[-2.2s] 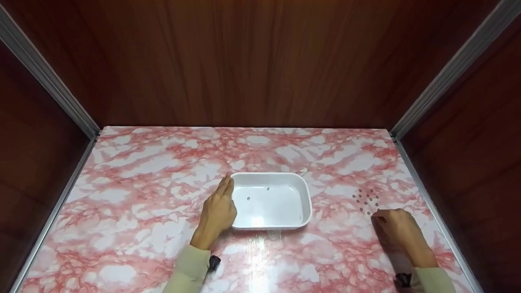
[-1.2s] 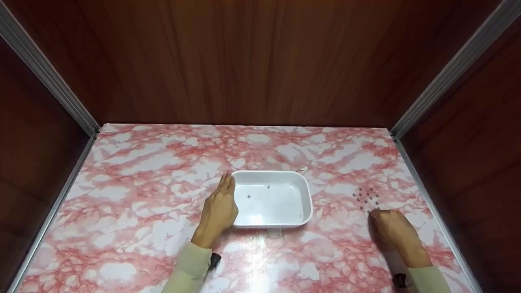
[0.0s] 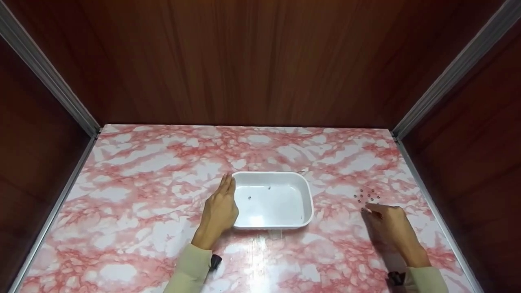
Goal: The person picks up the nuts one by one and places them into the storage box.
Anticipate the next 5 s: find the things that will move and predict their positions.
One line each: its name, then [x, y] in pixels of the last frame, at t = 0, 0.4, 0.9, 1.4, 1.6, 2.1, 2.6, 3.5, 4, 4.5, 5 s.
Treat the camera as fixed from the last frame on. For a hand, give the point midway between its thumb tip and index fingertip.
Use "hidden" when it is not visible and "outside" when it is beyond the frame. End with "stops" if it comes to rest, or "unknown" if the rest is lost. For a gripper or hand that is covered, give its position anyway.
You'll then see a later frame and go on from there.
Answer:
small metal nut: [366, 207] [359, 202] [338, 197] [318, 190] [311, 188] [290, 181] [277, 177] [265, 181] [263, 195] stops
right hand: [370, 207] [362, 200] [344, 193] [325, 186] [318, 183] [297, 178] [283, 175] [270, 180] [271, 183] [283, 179] [310, 184]

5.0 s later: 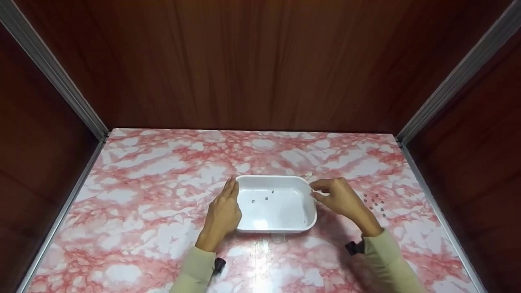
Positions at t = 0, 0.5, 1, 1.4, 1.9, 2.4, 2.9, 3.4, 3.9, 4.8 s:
small metal nut: hidden hidden hidden hidden hidden [372, 217] [373, 214] [363, 207] [342, 202] [308, 183]
right hand: [313, 188] [345, 201] [367, 211] [373, 213] [375, 218] [378, 219] [378, 217] [366, 205] [346, 199] [313, 181]

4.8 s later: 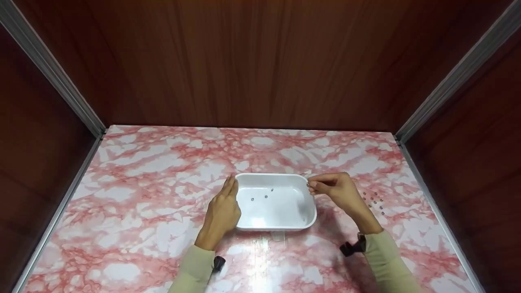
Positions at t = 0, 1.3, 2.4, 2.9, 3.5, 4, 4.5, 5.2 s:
small metal nut: [309, 181] [272, 174] [270, 182] [271, 190] stops
right hand: [313, 179] [276, 173] [275, 182] [303, 183] [352, 196] [385, 208] [388, 213] [390, 215]

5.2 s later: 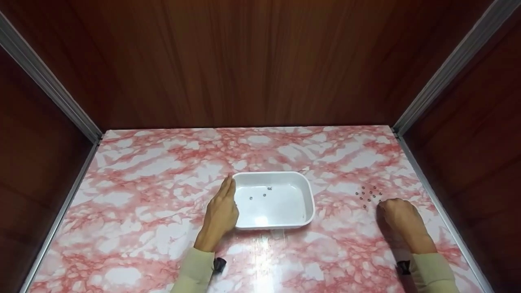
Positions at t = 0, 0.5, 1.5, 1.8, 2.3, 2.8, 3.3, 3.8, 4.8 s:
small metal nut: [381, 204] [380, 202] [340, 187] [323, 181] [292, 178] [274, 175] [264, 178] [255, 188] [255, 188]
right hand: [390, 208] [390, 206] [346, 183] [329, 176] [297, 176] [278, 173] [268, 177] [273, 176] [325, 179]

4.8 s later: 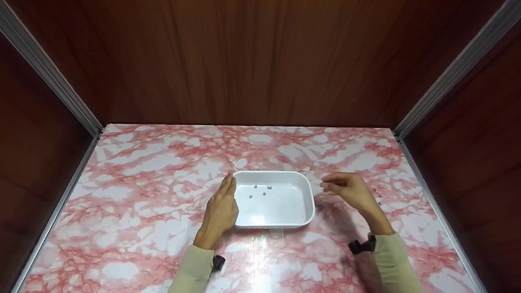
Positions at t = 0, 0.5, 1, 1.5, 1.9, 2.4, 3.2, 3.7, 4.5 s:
small metal nut: hidden hidden hidden hidden [362, 208] [362, 208] [362, 206] [357, 201] [332, 191]
right hand: [326, 180] [352, 194] [363, 201] [364, 207] [364, 207] [364, 208] [365, 204] [360, 202] [337, 189]

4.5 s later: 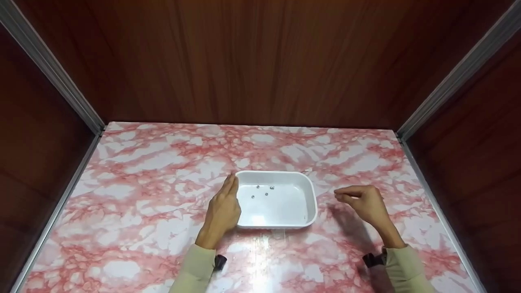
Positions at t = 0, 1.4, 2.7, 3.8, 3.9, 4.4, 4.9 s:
small metal nut: [335, 192] [286, 170] [251, 188] stops
right hand: [340, 191] [291, 168] [273, 178] [328, 182] [336, 182] [370, 193] [391, 199]

